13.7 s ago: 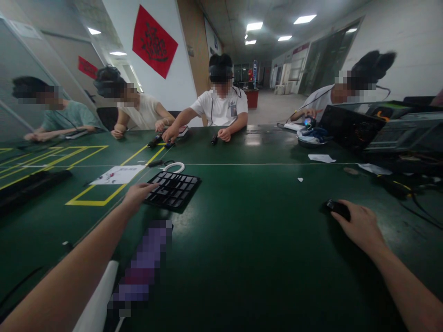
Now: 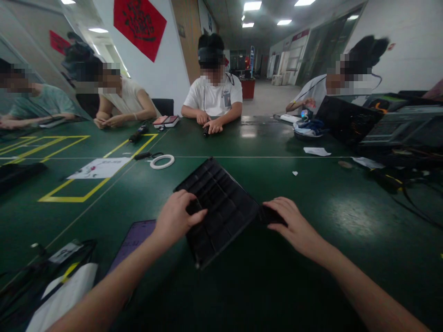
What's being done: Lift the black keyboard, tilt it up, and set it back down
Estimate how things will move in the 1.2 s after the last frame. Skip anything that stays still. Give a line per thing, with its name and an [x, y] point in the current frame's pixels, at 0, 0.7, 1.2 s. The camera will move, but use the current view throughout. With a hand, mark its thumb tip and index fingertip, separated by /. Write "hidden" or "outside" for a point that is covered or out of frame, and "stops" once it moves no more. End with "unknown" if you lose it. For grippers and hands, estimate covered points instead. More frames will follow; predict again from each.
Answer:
black keyboard: [216, 210] [137, 185] [137, 187]
black computer mouse: [271, 216] [328, 195] [329, 195]
left hand: [205, 209]/[197, 203] [146, 185]/[128, 197] [119, 200]/[115, 202]
right hand: [269, 223]/[262, 206] [324, 197]/[329, 189] [324, 197]/[330, 190]

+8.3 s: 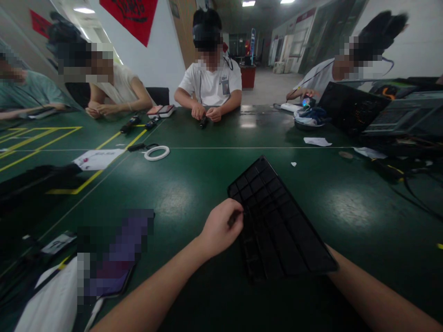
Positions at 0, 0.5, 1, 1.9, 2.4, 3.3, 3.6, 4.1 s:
black keyboard: [276, 224] [276, 225] [236, 194] [134, 177] [138, 177] [138, 177] [140, 177] [144, 173]
black computer mouse: hidden hidden [287, 197] [318, 183] stops
left hand: [240, 215]/[243, 214] [255, 228]/[247, 207] [223, 195]/[212, 190] [157, 171]/[157, 173] [188, 185]/[193, 185] [140, 168]/[139, 161] [150, 176]/[135, 180] [153, 174]/[140, 183]

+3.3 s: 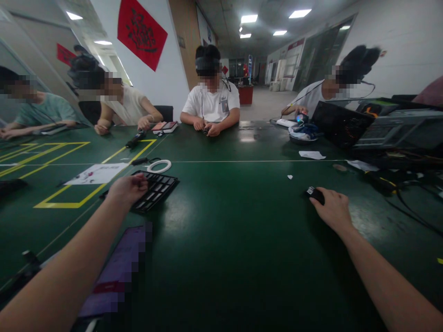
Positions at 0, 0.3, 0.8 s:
left hand: [144, 182]/[144, 176] [153, 190]/[138, 193] [156, 188]/[143, 196]

